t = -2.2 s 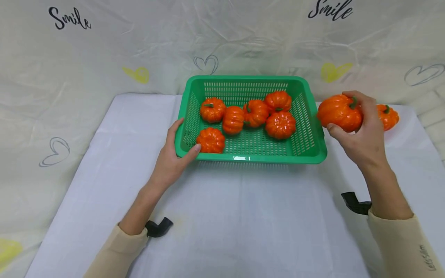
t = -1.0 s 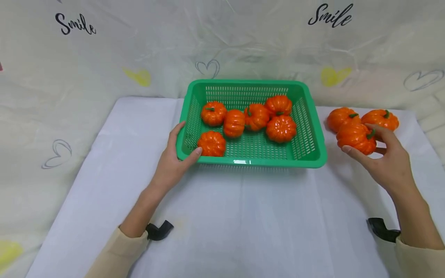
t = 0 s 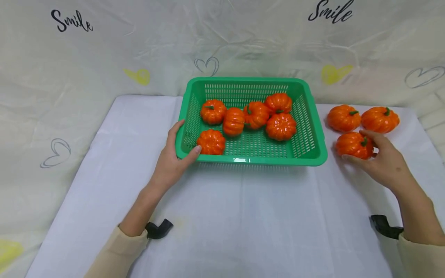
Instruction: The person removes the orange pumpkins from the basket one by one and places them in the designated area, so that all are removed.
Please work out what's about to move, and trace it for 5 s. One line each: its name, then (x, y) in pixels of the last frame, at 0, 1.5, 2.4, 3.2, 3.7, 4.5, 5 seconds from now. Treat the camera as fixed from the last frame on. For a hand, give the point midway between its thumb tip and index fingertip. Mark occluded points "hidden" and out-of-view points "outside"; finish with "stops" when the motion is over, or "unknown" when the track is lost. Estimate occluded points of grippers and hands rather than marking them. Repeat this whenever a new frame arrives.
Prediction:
orange toy pumpkin with long stem: (281, 127) (281, 127) (281, 127) (281, 127) (278, 128) (275, 133) (272, 131)
right hand: (362, 142) (357, 123) (311, 121) (287, 126) (279, 130) (277, 135) (273, 131)

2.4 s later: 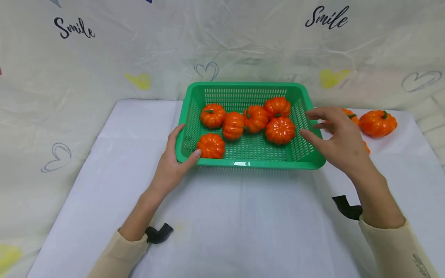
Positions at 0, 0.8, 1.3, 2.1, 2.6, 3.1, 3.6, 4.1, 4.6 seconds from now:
orange toy pumpkin with long stem: (280, 130) (280, 130) (277, 131) (274, 136) (271, 134) (275, 128) (274, 125) (279, 122) (282, 118)
right hand: (310, 124) (286, 129) (278, 133) (277, 138) (272, 134) (275, 124) (282, 118) (285, 116) (288, 116)

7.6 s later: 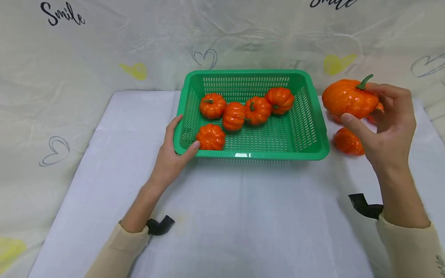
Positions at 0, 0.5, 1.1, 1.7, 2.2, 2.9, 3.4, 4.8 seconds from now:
orange toy pumpkin with long stem: (350, 99) (367, 104) (386, 112) (410, 130) (404, 138) (397, 148) (397, 150) (410, 154)
right hand: (364, 100) (380, 106) (403, 109) (435, 128) unknown

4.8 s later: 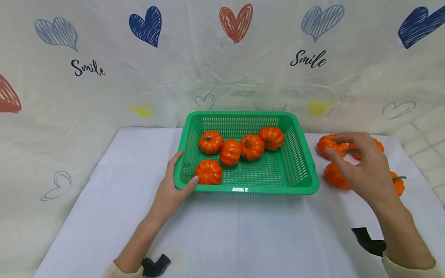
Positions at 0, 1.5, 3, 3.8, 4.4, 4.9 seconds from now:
orange toy pumpkin with curved stem: (209, 173) (205, 170) (242, 147) (276, 147) (330, 151) (374, 164)
right hand: (334, 147) (208, 171) (248, 146) (278, 140) (333, 149) (392, 160)

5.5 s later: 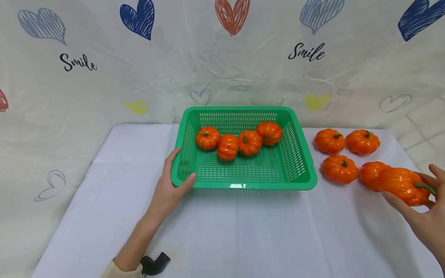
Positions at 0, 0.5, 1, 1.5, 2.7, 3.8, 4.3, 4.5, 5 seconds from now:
orange toy pumpkin with curved stem: (403, 186) (408, 205) (395, 212) stops
right hand: (421, 178) (423, 196) (405, 204) (403, 203) (394, 161) (326, 146) (303, 138) (292, 136) (271, 138)

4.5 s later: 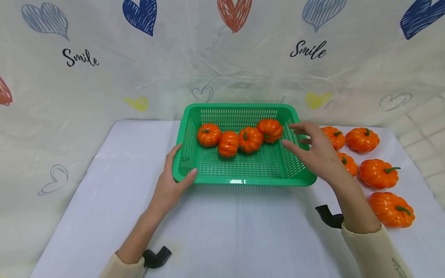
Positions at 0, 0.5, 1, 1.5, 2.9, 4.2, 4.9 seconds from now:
round orange toy pumpkin: (250, 140) (250, 140) (250, 139) (247, 146) (254, 142) (303, 142) (339, 157)
right hand: (293, 134) (272, 135) (257, 138) (251, 144) (259, 138) (309, 139) (346, 154)

